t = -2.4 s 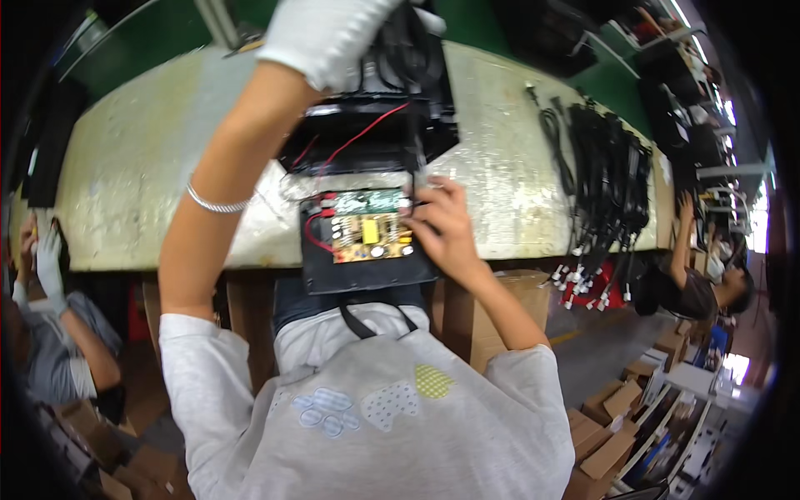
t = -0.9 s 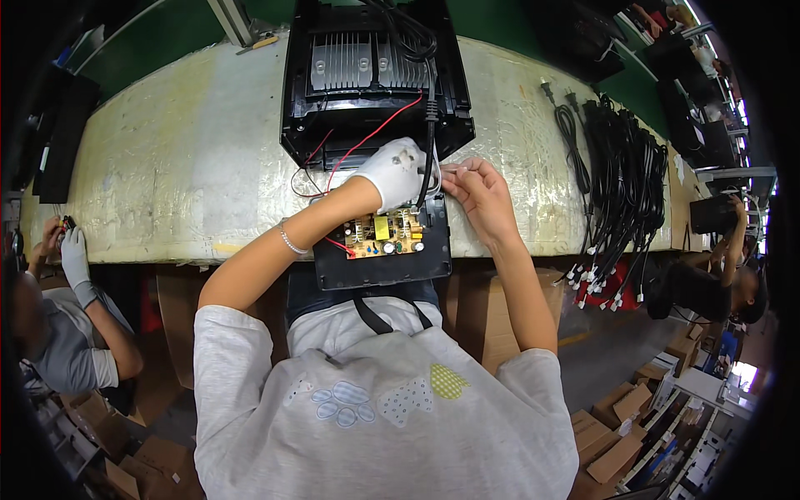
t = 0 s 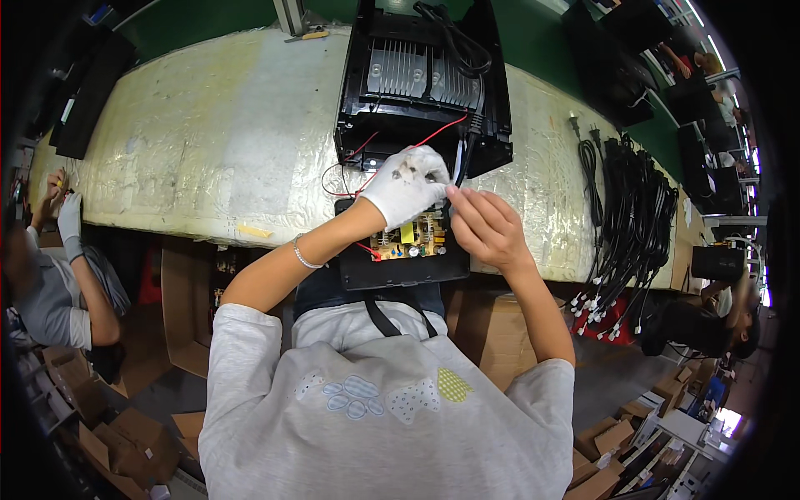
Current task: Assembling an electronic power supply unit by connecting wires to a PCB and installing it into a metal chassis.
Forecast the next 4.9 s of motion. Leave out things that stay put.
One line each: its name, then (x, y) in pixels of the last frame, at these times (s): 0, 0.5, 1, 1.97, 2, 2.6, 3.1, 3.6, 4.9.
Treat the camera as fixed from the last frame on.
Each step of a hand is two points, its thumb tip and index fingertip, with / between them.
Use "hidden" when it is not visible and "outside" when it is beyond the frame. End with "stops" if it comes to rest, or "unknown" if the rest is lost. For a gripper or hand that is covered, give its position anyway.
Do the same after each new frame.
black cover panel with circuit board: (405, 247) (405, 247) (405, 247) (405, 247) (405, 247) (405, 247) (405, 247) (405, 247) (419, 230)
left hand: (442, 190)/(436, 183) (462, 176)/(466, 170) (441, 186)/(438, 181) (442, 193)/(466, 185) (439, 196)/(464, 187) (433, 206)/(463, 188) (439, 208)/(468, 192) (445, 201)/(470, 191) (364, 280)/(370, 273)
right hand: (464, 211)/(462, 213) (465, 197)/(468, 188) (466, 195)/(469, 188) (463, 200)/(467, 189) (464, 200)/(468, 189) (467, 199)/(470, 190) (469, 199)/(475, 191) (472, 199)/(474, 192) (462, 203)/(446, 183)

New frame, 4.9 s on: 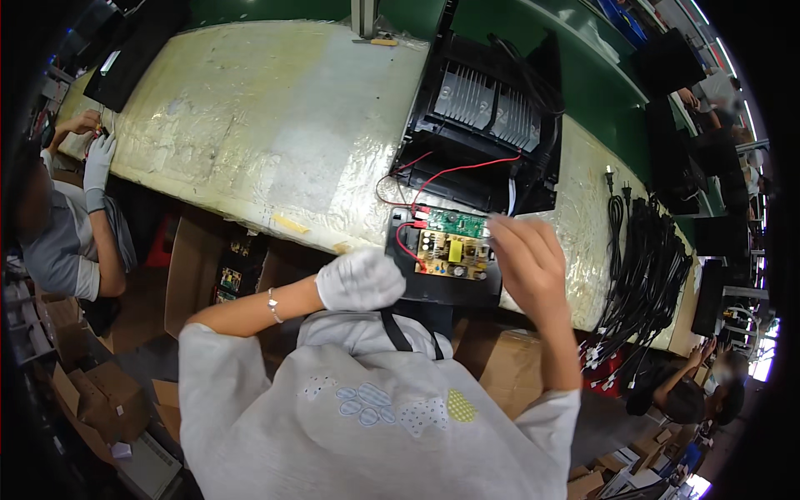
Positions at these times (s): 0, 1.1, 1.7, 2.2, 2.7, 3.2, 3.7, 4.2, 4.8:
black cover panel with circuit board: (446, 255) (474, 251) (479, 255) (479, 252) (483, 259) (482, 263) (482, 267) (479, 261) (510, 88)
left hand: (386, 294)/(392, 289) (445, 256)/(445, 218) (452, 242)/(449, 202) (448, 237)/(452, 195) (445, 239)/(455, 203) (443, 239)/(448, 211) (440, 243)/(446, 218) (432, 240)/(452, 217) (465, 66)/(408, 32)
right hand: (499, 240)/(490, 219) (486, 204)/(475, 162) (492, 207)/(479, 189) (502, 223)/(486, 208) (494, 217)/(481, 202) (484, 217)/(478, 203) (486, 225)/(474, 210) (520, 239)/(552, 206) (560, 55)/(565, 65)

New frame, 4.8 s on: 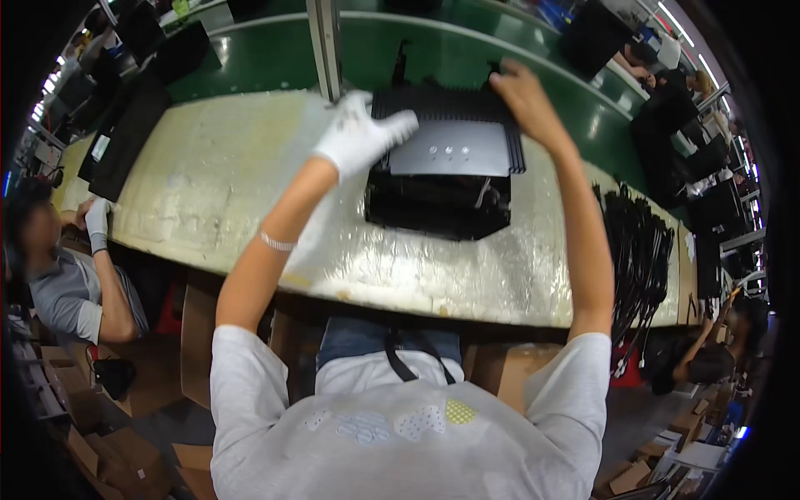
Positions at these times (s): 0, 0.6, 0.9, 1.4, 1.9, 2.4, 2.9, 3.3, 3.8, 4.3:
black chassis with heat sinks: (440, 187) (475, 133) (492, 93) (542, 98) stops
black cover panel with circuit board: (448, 135) (489, 68) (507, 37) (527, 18) stops
left hand: (412, 121)/(363, 97) (465, 122)/(445, 72) (490, 63)/(470, 42) (347, 30)/(410, 18) (313, 36)/(366, 12) (351, 35)/(396, 39) (349, 22)/(427, 18) (356, 19)/(463, 28) (382, 81)/(368, 48) (142, 286)/(122, 277)
right hand: (495, 85)/(503, 92) (512, 180)/(514, 165) (524, 120)/(532, 128) (462, 99)/(474, 78) (393, 122)/(393, 108) (392, 149)/(388, 138) (453, 108)/(450, 82) (478, 95)/(474, 70) (468, 95)/(465, 68) (251, 219)/(255, 167)

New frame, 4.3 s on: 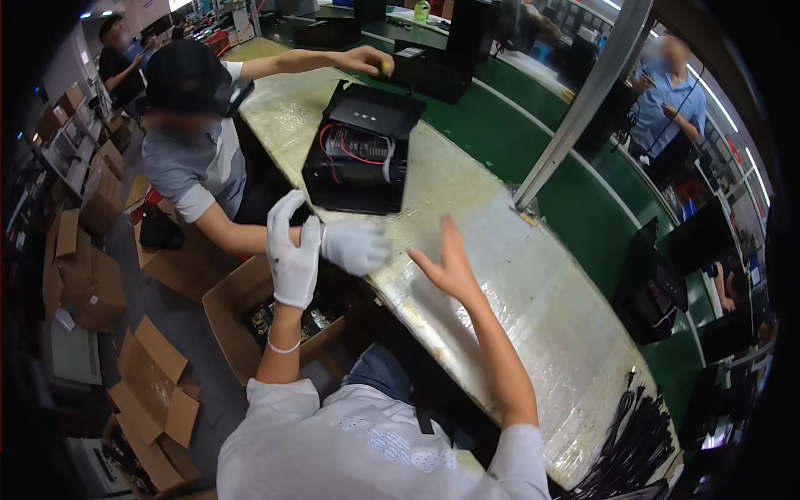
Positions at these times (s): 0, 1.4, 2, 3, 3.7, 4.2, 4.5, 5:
black cover panel with circuit board: (378, 110) (607, 295) (493, 397) (512, 402) (489, 393) stops
black power cord: (619, 419) (619, 419) (619, 419) (599, 325) (586, 312) (595, 320) (591, 303) (605, 312)
left hand: (313, 219)/(301, 195) (583, 263)/(579, 230) (436, 372)/(449, 374) (637, 311)/(638, 333) (627, 299)/(618, 283) (623, 326)/(613, 313) (610, 286)/(606, 275) (524, 377)/(528, 370)
right hand: (419, 248)/(448, 215) (605, 348)/(616, 328) (566, 428)/(587, 410) (597, 412)/(596, 382) (524, 394)/(526, 386) (517, 400)/(522, 399) (524, 403)/(532, 396) (596, 396)/(598, 392)

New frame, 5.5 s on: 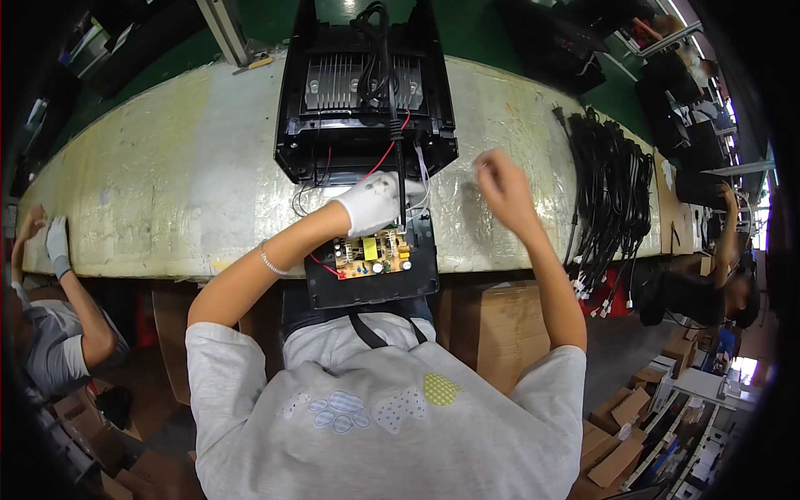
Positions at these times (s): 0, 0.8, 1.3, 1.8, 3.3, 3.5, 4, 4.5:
left hand: (394, 201)/(410, 195) (394, 195)/(396, 188) (392, 198)/(399, 193) (399, 207)/(421, 193) (414, 194)/(415, 181) (416, 199)/(393, 180) (424, 185)/(399, 172) (329, 300)/(339, 284)
right hand: (480, 165)/(479, 165) (437, 203)/(440, 197) (423, 200)/(418, 190) (429, 202)/(431, 191) (446, 196)/(447, 193) (442, 198)/(443, 194) (433, 193)/(439, 195) (368, 197)/(328, 188)

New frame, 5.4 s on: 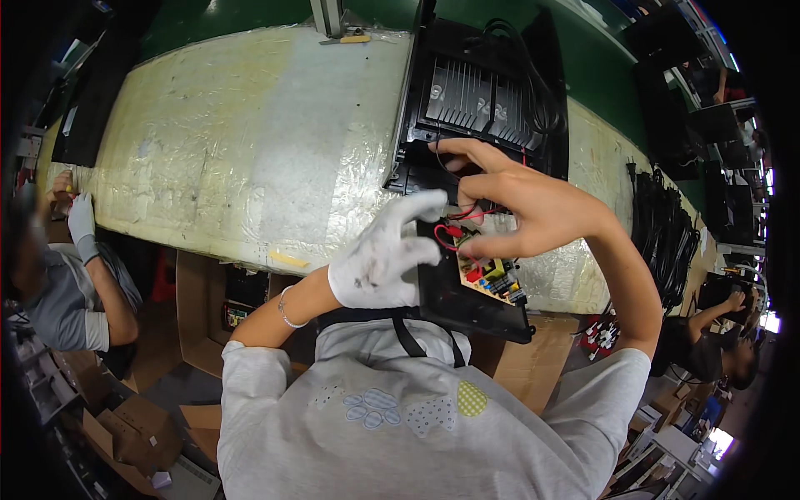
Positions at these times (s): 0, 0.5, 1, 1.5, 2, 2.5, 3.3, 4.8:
black cover panel with circuit board: (478, 282) (489, 276) (489, 279) (493, 283) (488, 278) (489, 279) (493, 283) (480, 74)
left hand: (434, 292)/(439, 256) (444, 268)/(448, 239) (451, 258)/(449, 226) (452, 263)/(454, 230) (447, 256)/(449, 227) (445, 258)/(449, 230) (439, 254)/(448, 240) (470, 125)/(425, 35)
right hand: (475, 245)/(485, 213) (499, 221)/(473, 198) (491, 246)/(484, 230) (502, 253)/(488, 236) (492, 244)/(476, 226) (489, 233)/(469, 217) (494, 244)/(478, 232) (552, 50)/(560, 55)

